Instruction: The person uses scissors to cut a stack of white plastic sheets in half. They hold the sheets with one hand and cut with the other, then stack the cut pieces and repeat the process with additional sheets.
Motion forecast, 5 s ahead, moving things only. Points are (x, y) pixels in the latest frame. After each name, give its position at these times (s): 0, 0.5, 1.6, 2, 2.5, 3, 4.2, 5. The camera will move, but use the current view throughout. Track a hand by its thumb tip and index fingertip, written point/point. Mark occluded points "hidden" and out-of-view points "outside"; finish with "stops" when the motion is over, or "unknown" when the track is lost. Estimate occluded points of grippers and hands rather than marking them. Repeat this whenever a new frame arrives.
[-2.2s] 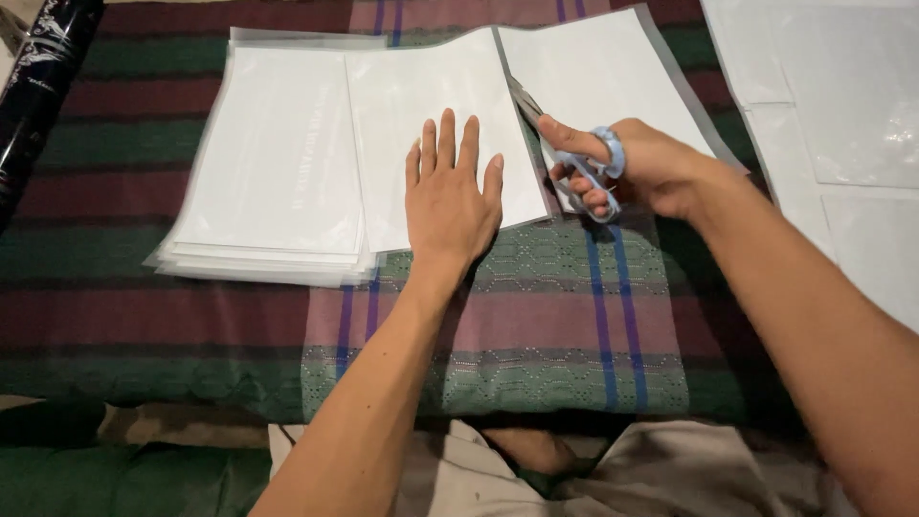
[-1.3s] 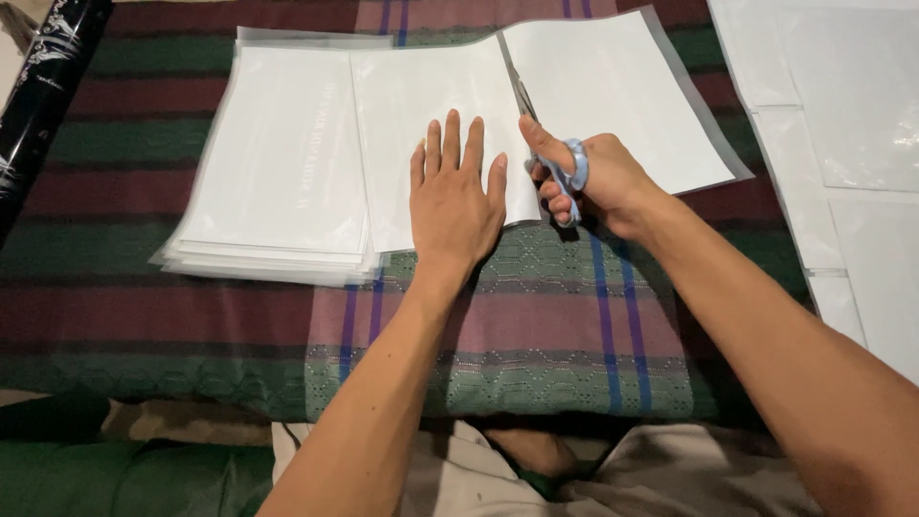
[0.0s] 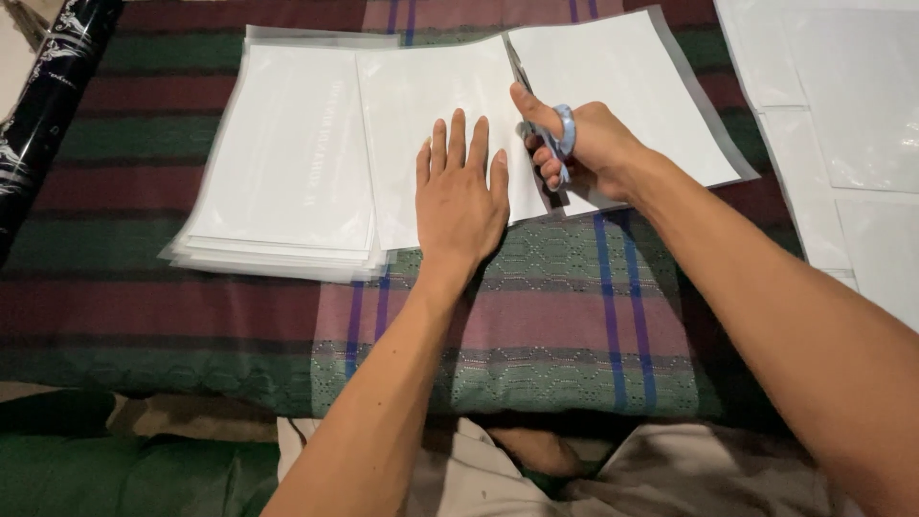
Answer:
blue-handled scissors: (538, 113) (538, 111) (531, 95) (540, 97) (589, 86) (582, 93) (584, 94) (654, 81)
white plastic sheet: (442, 139) (442, 139) (442, 139) (442, 139) (446, 140) (328, 147) (307, 149) (300, 153)
left hand: (502, 156)/(483, 119) (503, 156)/(484, 120) (501, 158)/(483, 123) (475, 161)/(438, 156) (430, 170)/(348, 111) (246, 145)/(229, 117) (223, 149)/(209, 136) (573, 160)/(548, 137)
right hand: (504, 89)/(529, 142) (504, 88)/(529, 136) (497, 72)/(524, 116) (507, 102)/(524, 128) (556, 146)/(605, 118) (554, 144)/(597, 118) (551, 143)/(594, 124) (617, 137)/(652, 113)

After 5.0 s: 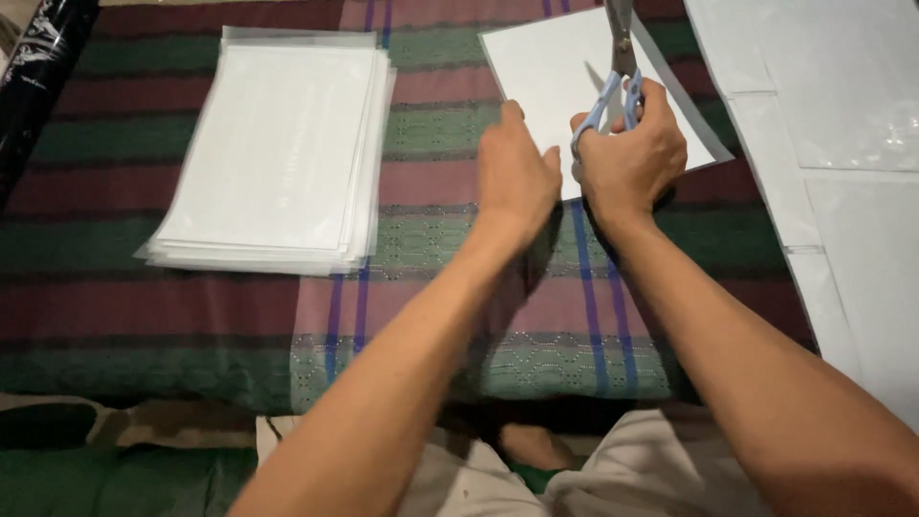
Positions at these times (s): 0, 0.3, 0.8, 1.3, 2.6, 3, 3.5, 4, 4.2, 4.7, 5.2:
blue-handled scissors: (623, 66) (638, 65) (637, 66) (648, 58) (619, 64) (616, 63) (612, 63) (613, 62) (613, 62) (588, 87) (617, 108)
white plastic sheet: (600, 98) (600, 98) (602, 94) (611, 87) (285, 146) (276, 143) stops
left hand: (548, 148)/(523, 126) (557, 145)/(533, 111) (558, 135)/(528, 109) (546, 141)/(559, 133) (218, 182)/(181, 185) (350, 162)/(307, 117) (347, 152)/(302, 114) (379, 146)/(295, 108) (370, 136)/(294, 109) (573, 127)/(557, 120) (543, 137)/(548, 126)
right hand: (591, 124)/(623, 98) (599, 121)/(634, 107) (603, 125)/(635, 97) (607, 112)/(650, 81) (585, 118)/(620, 89) (584, 120)/(617, 92) (581, 120)/(617, 90) (577, 121)/(616, 92) (581, 121)/(616, 91) (580, 146)/(598, 108) (612, 181)/(642, 141)

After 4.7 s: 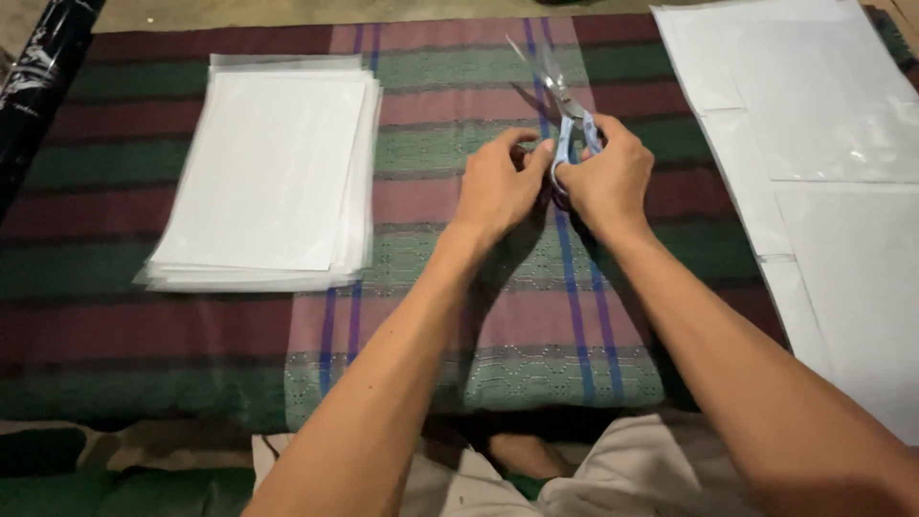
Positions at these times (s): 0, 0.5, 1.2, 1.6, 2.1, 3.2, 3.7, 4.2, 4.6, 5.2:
blue-handled scissors: (569, 111) (597, 130) (611, 141) stops
white plastic sheet: (862, 280) (862, 280) (862, 280) (862, 280) outside outside outside (909, 190) outside (549, 171)
white plastic sheet: (824, 101) (824, 101) (824, 101) (824, 101) (842, 89) (835, 97) (715, 34) (690, 55) (727, 19) (638, 48)
left hand: (556, 148)/(541, 141) (528, 157)/(533, 146) (521, 160)/(535, 154) (524, 158)/(537, 154) (563, 152)/(576, 143) (719, 118)/(710, 113) (665, 28)/(637, 27) (697, 153)/(636, 73) (661, 84)/outside (520, 132)/(485, 82)
right hand: (564, 164)/(580, 128) (595, 198)/(623, 159) (762, 134)/(784, 149) (756, 136)/(774, 155) (794, 151)/(788, 158) (770, 140)/(782, 110) (778, 121)/(856, 118) (681, 153)/(762, 117) (733, 85)/(764, 81) (665, 102)/(682, 75)

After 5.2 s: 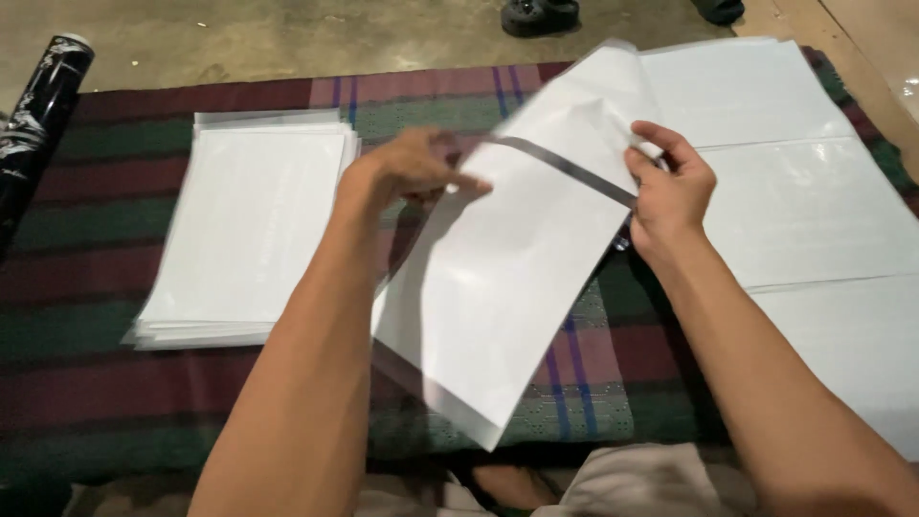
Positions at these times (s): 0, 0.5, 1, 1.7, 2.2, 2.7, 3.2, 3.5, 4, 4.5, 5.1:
blue-handled scissors: (620, 241) (620, 241) (620, 241) (561, 241) (564, 237) (561, 224) (557, 232) (554, 237) (522, 287) (526, 327) (504, 337)
white plastic sheet: (488, 280) (435, 181) (411, 193) (410, 189) (395, 186) (408, 153) (440, 129) (371, 147) (358, 181) stops
white plastic sheet: (589, 115) (603, 104) (601, 122) (609, 146) (612, 149) (554, 129) (567, 126) (555, 129) stops
left hand: (487, 188)/(455, 137) (377, 155)/(358, 116) (513, 220)/(505, 155) (511, 230)/(523, 197) (475, 166)/(494, 162) (422, 170)/(435, 114) (417, 133)/(425, 87) (382, 142)/(387, 123) (453, 206)/(457, 149) (456, 190)/(471, 175) (450, 187)/(457, 164)
right hand: (623, 151)/(636, 128) (622, 140)/(660, 111) (587, 189)/(625, 108) (574, 222)/(597, 217) (566, 237)/(586, 203) (563, 225)/(566, 162) (555, 232)/(574, 190) (551, 240)/(561, 208) (509, 262)/(526, 288) (525, 248)/(532, 311) (521, 246)/(526, 314)

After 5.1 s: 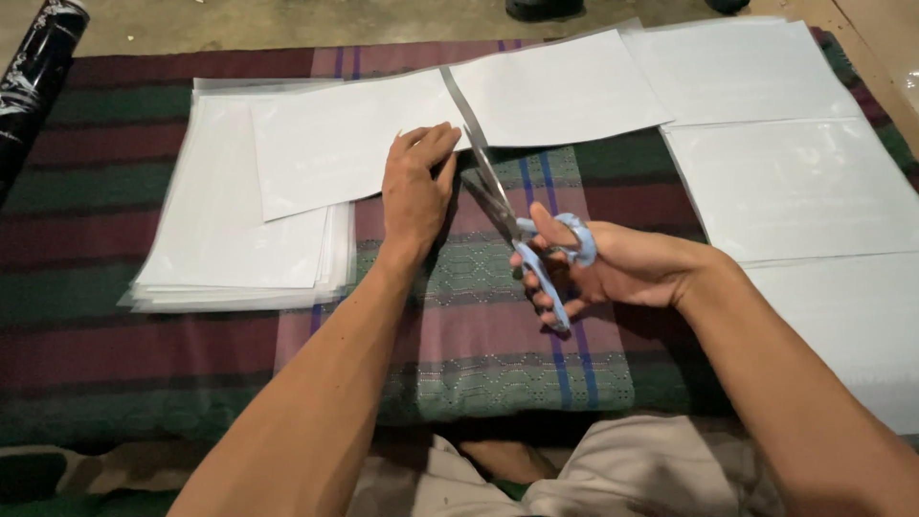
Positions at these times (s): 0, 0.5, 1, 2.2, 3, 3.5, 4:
blue-handled scissors: (518, 234) (492, 194) (501, 187) (501, 190) (490, 161) (481, 152) (480, 143)
left hand: (452, 155)/(460, 131) (455, 168)/(464, 146) (458, 174)/(466, 148) (452, 167)/(465, 148) stops
right hand: (526, 202)/(529, 273) (481, 176)/(487, 228) (489, 177)/(498, 223) (488, 183)/(498, 221) (472, 154)/(488, 198) (461, 140)/(483, 185) (457, 130)/(475, 176)

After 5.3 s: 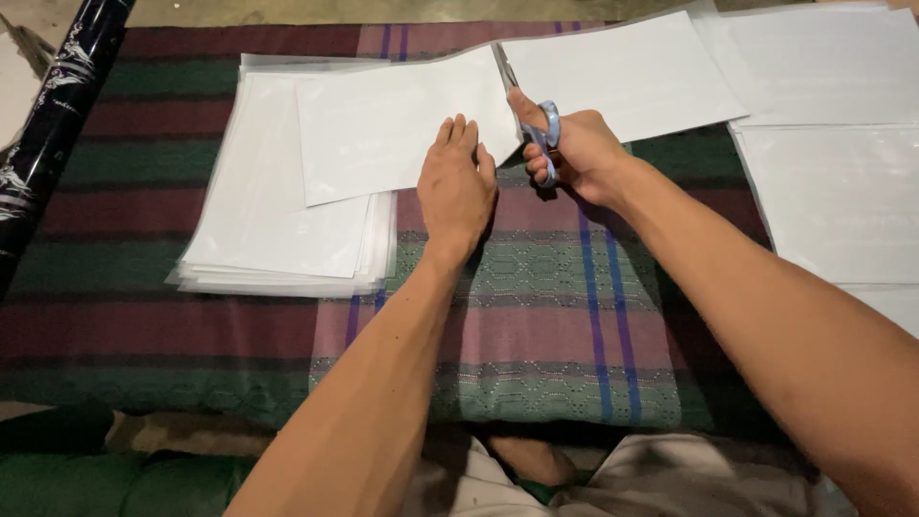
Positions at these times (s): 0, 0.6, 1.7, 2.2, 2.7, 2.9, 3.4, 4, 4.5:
blue-handled scissors: (524, 109) (517, 91) (555, 113) (575, 147) (580, 144) (580, 149) (575, 219) (569, 241) (569, 241)
white plastic sheet: (405, 126) (404, 125) (406, 125) (406, 125) (410, 123) (410, 125) (414, 125) (373, 103) (289, 156)
left hand: (479, 145)/(473, 125) (477, 144)/(473, 124) (461, 146)/(451, 119) (382, 147)/(284, 124) (385, 151)/(290, 148) (383, 151)/(292, 148) (377, 148)/(285, 128) (341, 87)/(297, 86) (261, 207)/(213, 248)
right hand: (505, 93)/(523, 139) (501, 80)/(518, 126) (542, 164)/(554, 143) (549, 207)/(590, 155) (549, 205)/(597, 149) (550, 207)/(598, 150) (576, 272)/(592, 190) (546, 206)/(546, 197) (459, 220)/(458, 215)

